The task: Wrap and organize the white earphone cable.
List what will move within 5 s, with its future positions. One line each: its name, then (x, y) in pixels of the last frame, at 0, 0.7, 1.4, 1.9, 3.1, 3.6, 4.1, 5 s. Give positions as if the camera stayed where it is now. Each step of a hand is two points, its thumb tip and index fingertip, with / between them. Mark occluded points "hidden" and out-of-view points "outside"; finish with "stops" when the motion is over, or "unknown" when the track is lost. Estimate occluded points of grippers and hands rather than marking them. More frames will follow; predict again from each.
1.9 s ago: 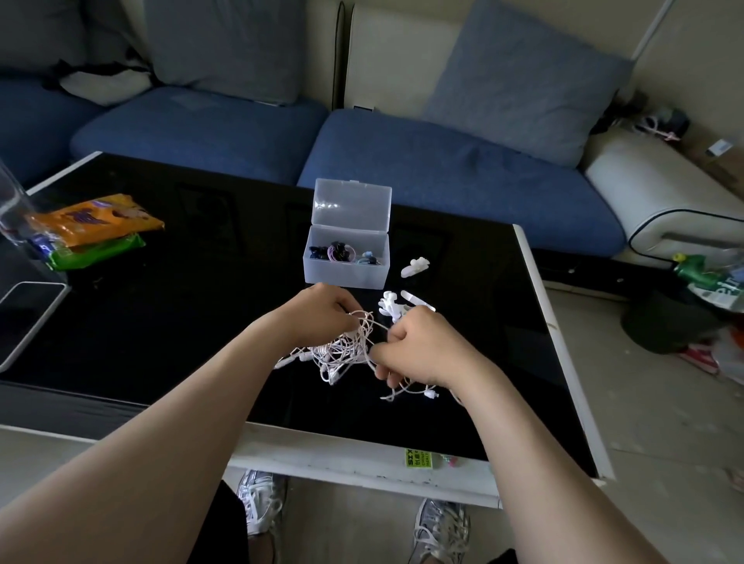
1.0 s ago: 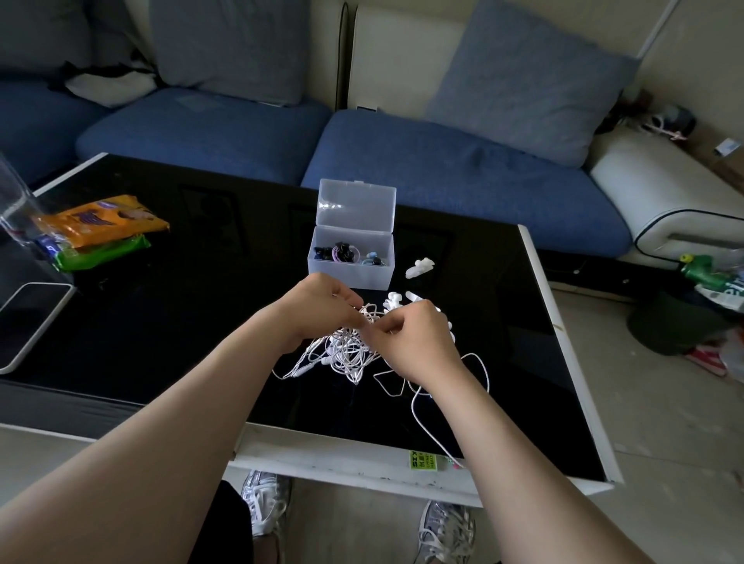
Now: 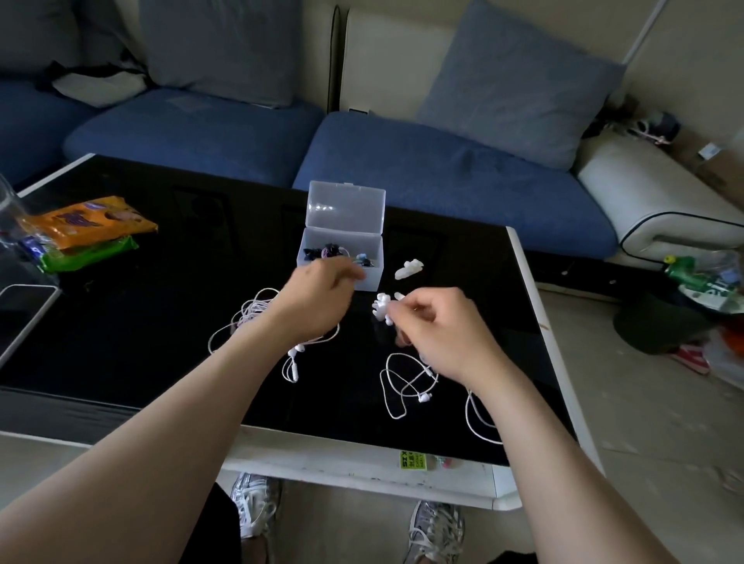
white earphone cable: (409, 372) (415, 362) (417, 346) (421, 338) (420, 314) (394, 302) (411, 294) (420, 297)
left hand: (343, 280)/(363, 274) (419, 300)/(403, 332) (419, 294)/(416, 326) (404, 319)/(406, 335) (416, 308)/(438, 305) (374, 294)/(400, 287) (412, 301)/(430, 284) (422, 308)/(441, 293)
right hand: (393, 304)/(392, 326) (468, 292)/(448, 284) (421, 309)/(405, 312) (459, 283)/(449, 287) (442, 288)/(435, 305) (408, 298)/(396, 326) (427, 295)/(412, 304) (432, 305)/(427, 329)

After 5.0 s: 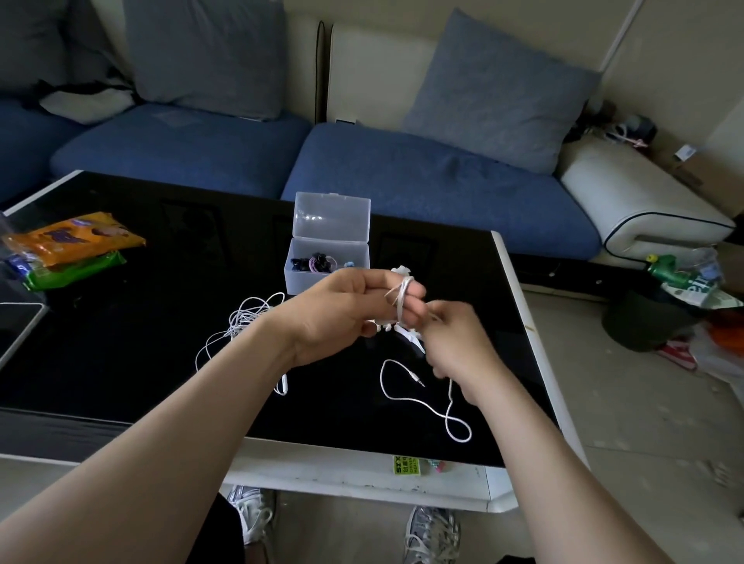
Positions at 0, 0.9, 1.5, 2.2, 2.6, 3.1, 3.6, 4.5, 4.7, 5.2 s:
white earphone cable: (401, 302) (398, 289) (386, 298) (387, 274) (402, 297) (387, 270) (395, 294) (382, 291) (387, 295) (387, 283)
left hand: (402, 313)/(421, 298) (403, 297)/(416, 285) (371, 305)/(393, 312) (380, 290)/(399, 277) (386, 312)/(410, 311) (389, 281)/(399, 274) (378, 308)/(401, 313) (362, 304)/(388, 302) (379, 309)/(398, 311) (395, 283)/(402, 293)
right hand: (415, 310)/(410, 334) (419, 293)/(407, 308) (405, 284)/(396, 301) (382, 320)/(381, 342) (430, 278)/(418, 288) (391, 316)/(375, 328) (415, 288)/(411, 308) (389, 306)/(382, 314) (394, 296)/(392, 295) (405, 275)/(388, 274)

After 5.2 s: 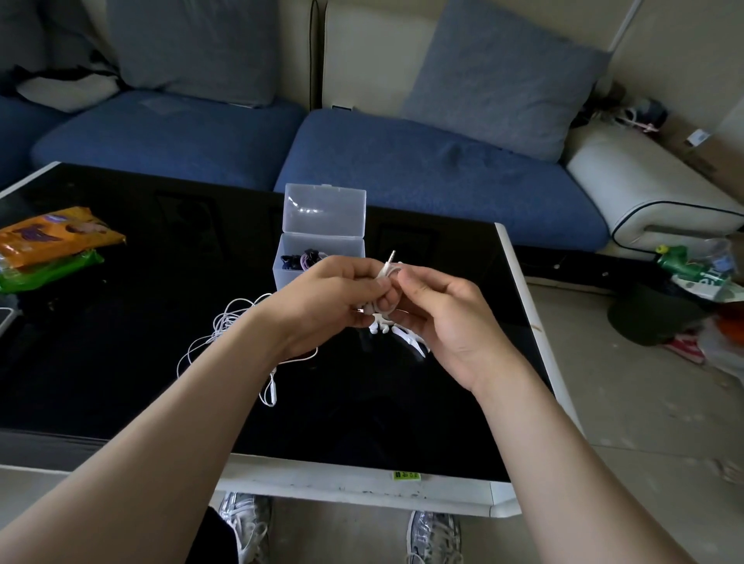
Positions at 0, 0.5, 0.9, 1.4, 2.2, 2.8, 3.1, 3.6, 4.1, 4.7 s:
white earphone cable: (381, 286) (377, 287) (378, 261) (372, 281) (363, 289) (361, 293) (364, 295) (374, 295) (383, 290) (398, 281)
white plastic cable clip: (409, 338) (409, 338) (409, 338) (409, 338) (405, 358) (404, 348) (403, 275) (403, 294) (392, 296) (406, 284)
left hand: (391, 287)/(398, 298) (373, 279)/(390, 287) (376, 264)/(386, 270) (363, 268)/(370, 291) (346, 278)/(348, 300) (347, 284)/(345, 308) (352, 280)/(359, 303) (364, 283)/(366, 307) (374, 275)/(371, 288) (388, 274)/(398, 270)
right hand: (402, 278)/(383, 276) (380, 288)/(378, 278) (383, 273)/(383, 262) (415, 297)/(406, 298) (400, 364)/(403, 346) (403, 358)/(408, 350) (407, 284)/(399, 271) (384, 298)/(387, 277) (382, 290)/(377, 291) (393, 286)/(397, 273)

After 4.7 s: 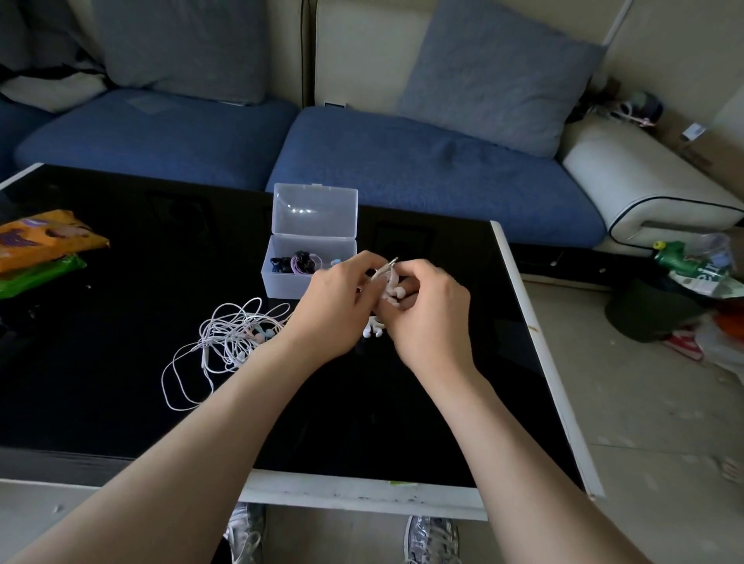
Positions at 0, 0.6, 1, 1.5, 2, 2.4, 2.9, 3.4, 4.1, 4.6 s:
white earphone cable: (389, 285) (375, 278) (372, 277) (369, 274) (352, 280) (336, 264) (339, 240) (319, 263) (328, 263) (328, 263)
tangled bunch of earphones: (230, 337) (230, 337) (230, 337) (230, 337) (230, 337) (230, 337) (249, 338) (249, 335) (247, 339) (287, 323)
white plastic cable clip: (396, 290) (380, 276) (375, 272) (371, 269) (349, 273) (335, 255) (341, 233) (317, 259) (325, 262) (325, 262)
left hand: (379, 277)/(389, 273) (365, 274)/(381, 269) (352, 265)/(369, 262) (345, 261)/(366, 255) (335, 264)/(350, 270) (321, 242)/(331, 258) (249, 295)/(271, 272) (246, 302)/(253, 284) (241, 332)/(257, 320) (271, 349)/(269, 299)
right hand: (384, 290)/(388, 277) (373, 286)/(371, 257) (371, 271)/(365, 273) (357, 280)/(371, 263) (344, 299)/(349, 256) (317, 275)/(337, 239) (329, 252)/(339, 220) (327, 261)/(329, 272) (316, 331)/(304, 332) (361, 293)/(350, 295)

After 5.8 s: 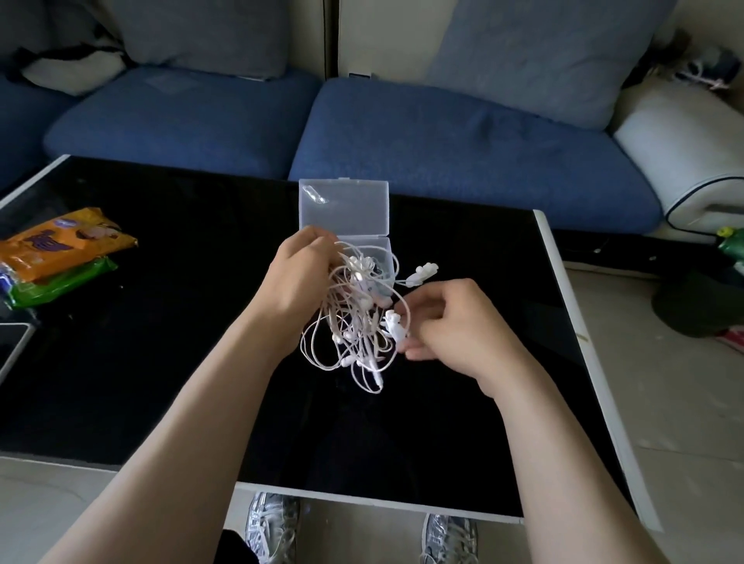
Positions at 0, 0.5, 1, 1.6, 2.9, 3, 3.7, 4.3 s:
tangled bunch of earphones: (355, 320) (353, 326) (340, 333) (340, 332) (365, 358) (366, 358) (354, 348) (355, 354)
left hand: (334, 255)/(347, 253) (328, 278)/(351, 276) (306, 282)/(320, 282) (304, 277)/(300, 287) (385, 351)/(386, 321) (387, 340)/(384, 323) (351, 261)/(365, 270) (322, 223)/(329, 225)
right hand: (420, 325)/(397, 311) (367, 353)/(372, 324) (388, 329)/(386, 325) (414, 327)/(391, 319) (406, 296)/(391, 310) (407, 295)/(394, 309) (413, 295)/(411, 335) (405, 326)/(431, 343)

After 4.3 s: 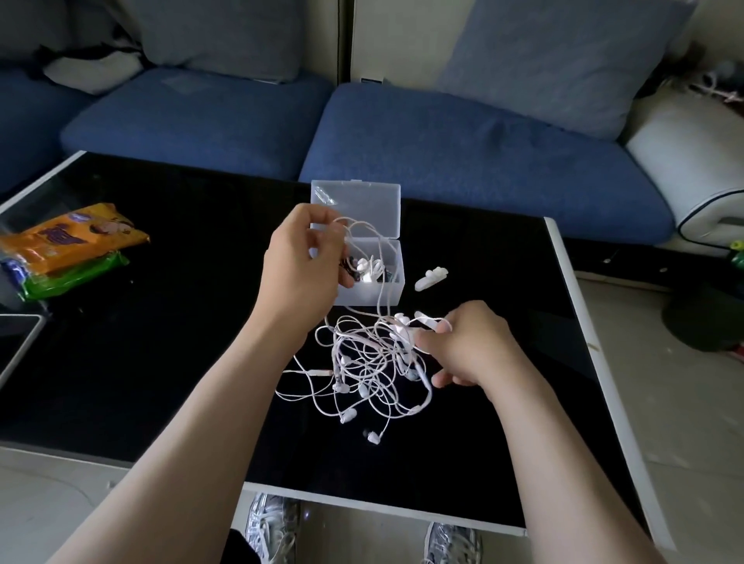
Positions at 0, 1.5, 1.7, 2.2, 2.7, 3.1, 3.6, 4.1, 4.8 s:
left hand: (337, 223)/(343, 225) (378, 283)/(379, 284) (389, 280)/(395, 297) (382, 269)/(390, 296) (365, 260)/(344, 290) (335, 261)/(316, 275) (294, 277)/(304, 266) (322, 303)/(322, 260) (330, 270)/(320, 259)
right hand: (415, 329)/(441, 347) (463, 251)/(445, 259) (459, 249)/(443, 249) (382, 287)/(422, 238) (413, 267)/(402, 254) (460, 259)/(450, 254) (485, 270)/(488, 252) (468, 321)/(461, 320) (430, 344)/(455, 359)

